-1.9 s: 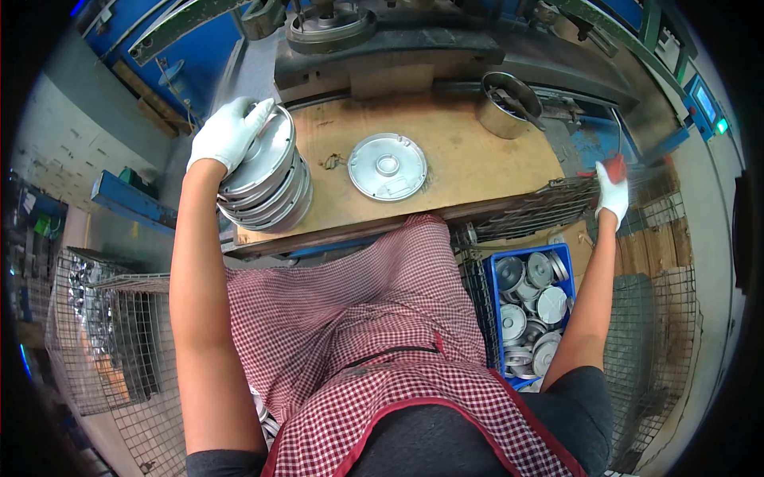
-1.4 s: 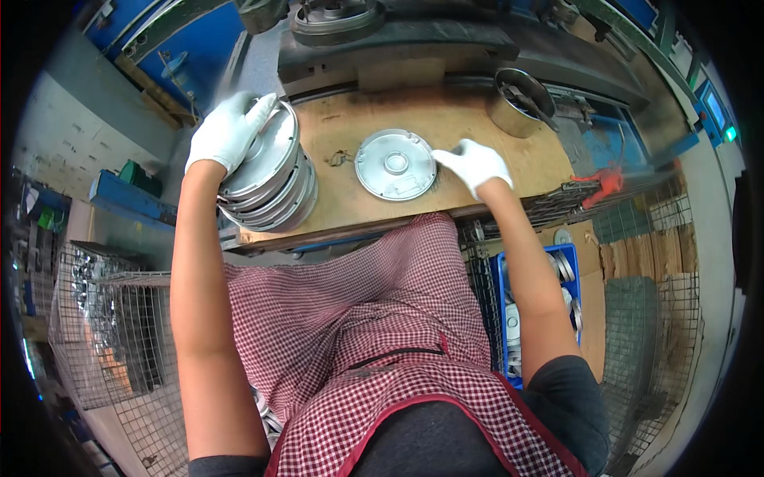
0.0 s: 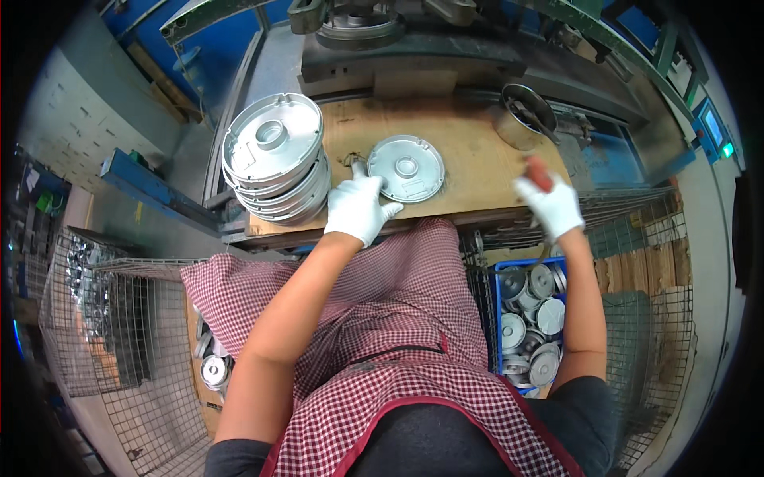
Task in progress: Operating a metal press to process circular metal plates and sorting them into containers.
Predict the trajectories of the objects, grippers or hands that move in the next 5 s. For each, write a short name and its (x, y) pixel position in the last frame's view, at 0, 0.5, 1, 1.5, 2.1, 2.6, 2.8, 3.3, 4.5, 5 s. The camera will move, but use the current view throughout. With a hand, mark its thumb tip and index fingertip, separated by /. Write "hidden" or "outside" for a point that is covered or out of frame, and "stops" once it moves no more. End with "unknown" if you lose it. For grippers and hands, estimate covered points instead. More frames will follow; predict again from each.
red air blow gun: (538, 174) (606, 193) stops
circular metal plate: (406, 168) (444, 198) (479, 226) (535, 354) hidden hidden hidden hidden hidden hidden
dark-handled brush: (531, 119) (531, 119) (531, 119) (531, 119) (531, 119) (537, 120) (541, 100) (483, 15) (534, 114) hidden
left hand: (391, 210)/(376, 192) (412, 248)/(406, 216) (438, 278)/(437, 236) (311, 155)/(306, 123) (299, 86)/(282, 98) (302, 89)/(285, 107) (302, 91)/(287, 110) (302, 91)/(288, 107) (287, 90)/(273, 90) (205, 323)/(198, 321)
right hand: (518, 183)/(528, 184) (596, 204)/(609, 206) (550, 225)/(517, 220) (542, 360)/(536, 352) (562, 276)/(562, 273) (543, 133)/(554, 135) (558, 124)/(565, 128) (497, 14)/(507, 22) (543, 114)/(549, 110) (565, 169)/(578, 155)

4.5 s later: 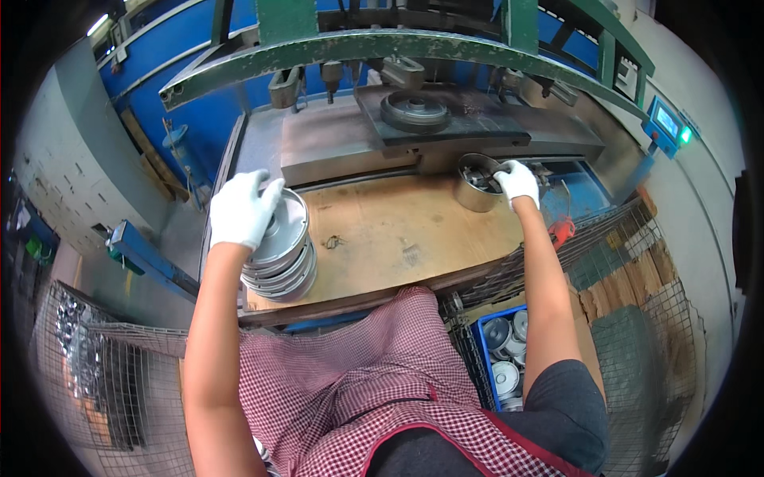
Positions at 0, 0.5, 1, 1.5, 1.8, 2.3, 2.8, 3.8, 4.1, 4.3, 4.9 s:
dark-handled brush: (489, 176) hidden hidden hidden hidden hidden hidden (494, 187) (494, 187) (494, 187) (518, 124)
small stack of circular metal plates: hidden (263, 416) (263, 416) (263, 416) (263, 416) (263, 416) (278, 414) (183, 285) (251, 215) (245, 220) (248, 228)
left hand: (277, 184)/(264, 183) (205, 392)/(197, 390) (303, 442)/(308, 455) (283, 417)/(296, 420) (282, 388)/(280, 410) (280, 394)/(279, 397) (278, 419)/(281, 436) (153, 283)/(156, 254) (231, 184)/(244, 185) (234, 163)/(232, 172) (271, 157)/(251, 185)
right hand: (497, 175)/(503, 170) (525, 219)/(536, 203) (523, 235)/(538, 223) (535, 235)/(547, 221) (543, 233)/(555, 218) (547, 235)/(558, 220) (555, 235)/(564, 221) (507, 257)/(521, 251) (507, 228)/(520, 212) (495, 215)/(522, 188) (529, 145)/(534, 149)

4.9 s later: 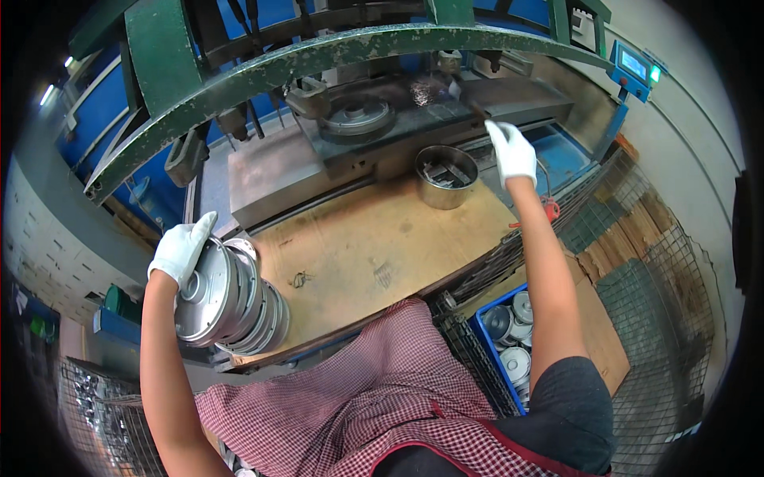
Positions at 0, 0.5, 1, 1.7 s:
dark-handled brush: (472, 105) (374, 99) (327, 99) (281, 149)
right hand: (489, 126)/(496, 128) (391, 110)/(402, 110) (335, 101)/(343, 95) (267, 155)/(281, 150)

